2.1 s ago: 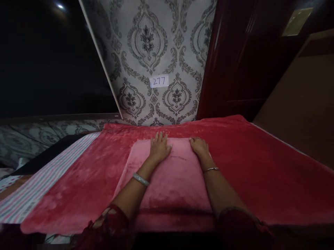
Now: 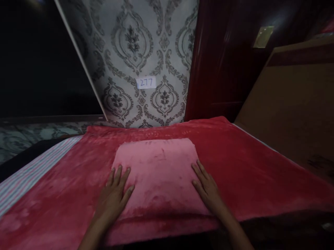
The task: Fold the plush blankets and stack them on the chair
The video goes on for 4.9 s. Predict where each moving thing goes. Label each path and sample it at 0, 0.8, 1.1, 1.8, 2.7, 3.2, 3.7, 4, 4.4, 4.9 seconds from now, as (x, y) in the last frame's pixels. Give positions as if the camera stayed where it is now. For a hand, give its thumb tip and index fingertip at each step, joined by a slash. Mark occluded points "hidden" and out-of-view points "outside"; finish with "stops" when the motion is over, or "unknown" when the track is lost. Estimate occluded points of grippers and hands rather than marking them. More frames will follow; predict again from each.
folded pink plush blanket: (158, 175) (157, 177) (159, 175) (152, 169) (152, 165) (154, 165) (155, 175) (153, 175) (154, 173) (156, 175)
left hand: (131, 185)/(130, 170) (113, 175)/(109, 167) unknown
right hand: (195, 179)/(193, 165) (197, 170)/(197, 159) (196, 167)/(197, 157) (193, 149)/(194, 137) (190, 155)/(189, 148) (189, 157)/(190, 143) (194, 170)/(192, 157) (187, 155)/(188, 144) (189, 156)/(190, 147) (166, 120)/(165, 119)

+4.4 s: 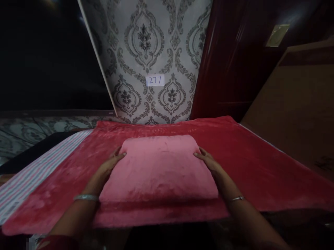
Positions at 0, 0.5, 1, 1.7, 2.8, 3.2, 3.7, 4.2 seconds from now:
left hand: (127, 150)/(122, 143) (149, 119)/(148, 117) (141, 133)/(140, 132) (140, 132)/(139, 130) (152, 131)/(156, 129) (142, 123)/(145, 121) (133, 131)/(136, 129) (131, 131)/(134, 130)
right hand: (194, 152)/(195, 144) (172, 117)/(172, 116) (187, 129)/(183, 127) (186, 129)/(182, 128) (178, 131)/(173, 129) (184, 124)/(179, 124) (190, 127)/(184, 127) (189, 127)/(184, 127)

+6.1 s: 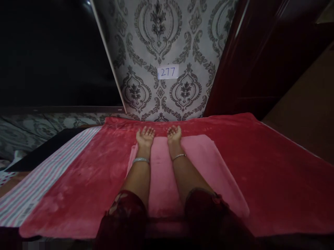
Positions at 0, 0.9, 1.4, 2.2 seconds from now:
left hand: (139, 129)/(144, 125) (146, 126)/(149, 125) (158, 134)/(158, 134) (174, 183)/(172, 177)

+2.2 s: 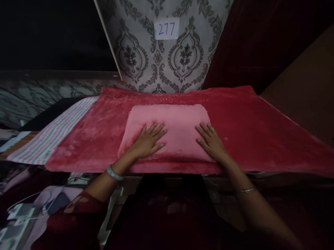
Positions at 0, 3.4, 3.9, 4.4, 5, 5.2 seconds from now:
left hand: (162, 136)/(161, 132) (137, 100)/(135, 101) (135, 105)/(132, 106) (144, 90)/(141, 91) (144, 98)/(146, 95) (145, 98)/(146, 96)
right hand: (196, 138)/(194, 126) (193, 96)/(193, 99) (195, 103)/(194, 106) (189, 87)/(189, 87) (194, 96)/(189, 93) (194, 96)/(188, 93)

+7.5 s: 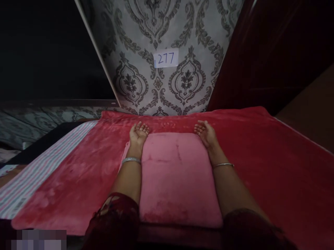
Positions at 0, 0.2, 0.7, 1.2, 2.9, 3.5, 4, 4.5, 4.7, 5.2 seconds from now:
folded pink plush blanket: (174, 172) (174, 172) (174, 172) (174, 172) (168, 172) (172, 173) (167, 165) (168, 164) (168, 164) (166, 165)
left hand: (136, 124)/(139, 122) (136, 124)/(139, 123) (141, 119)/(144, 116) (178, 169)/(177, 156) (120, 166)/(122, 155) (124, 168)/(118, 146) (125, 165)/(125, 152) (122, 181)/(115, 159) (117, 181)/(114, 163) (156, 188)/(150, 164)
right hand: (206, 120)/(200, 122) (202, 120)/(197, 123) (192, 129)/(194, 124) (180, 165)/(177, 149) (219, 165)/(213, 148) (222, 167)/(221, 145) (210, 167)/(210, 150) (212, 188)/(212, 163) (218, 186)/(219, 165) (178, 194)/(174, 171)

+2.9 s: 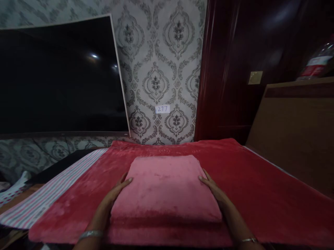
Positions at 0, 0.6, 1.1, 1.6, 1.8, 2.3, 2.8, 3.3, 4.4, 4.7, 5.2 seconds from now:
left hand: (132, 175)/(131, 171) (134, 177)/(129, 165) (134, 176)/(133, 170) (130, 190)/(126, 175) (127, 189)/(124, 178) (156, 196)/(152, 178) (162, 209)/(163, 193) (167, 222)/(172, 200) (164, 216)/(166, 196) (162, 231)/(164, 202) (159, 229)/(160, 200)
right hand: (200, 175)/(199, 167) (200, 174)/(203, 163) (195, 178)/(198, 169) (196, 191)/(197, 176) (201, 191)/(203, 179) (173, 201)/(170, 183) (172, 191)/(164, 181) (175, 165)/(174, 158) (160, 174)/(156, 166) (148, 179)/(143, 170) (158, 160)/(158, 154)

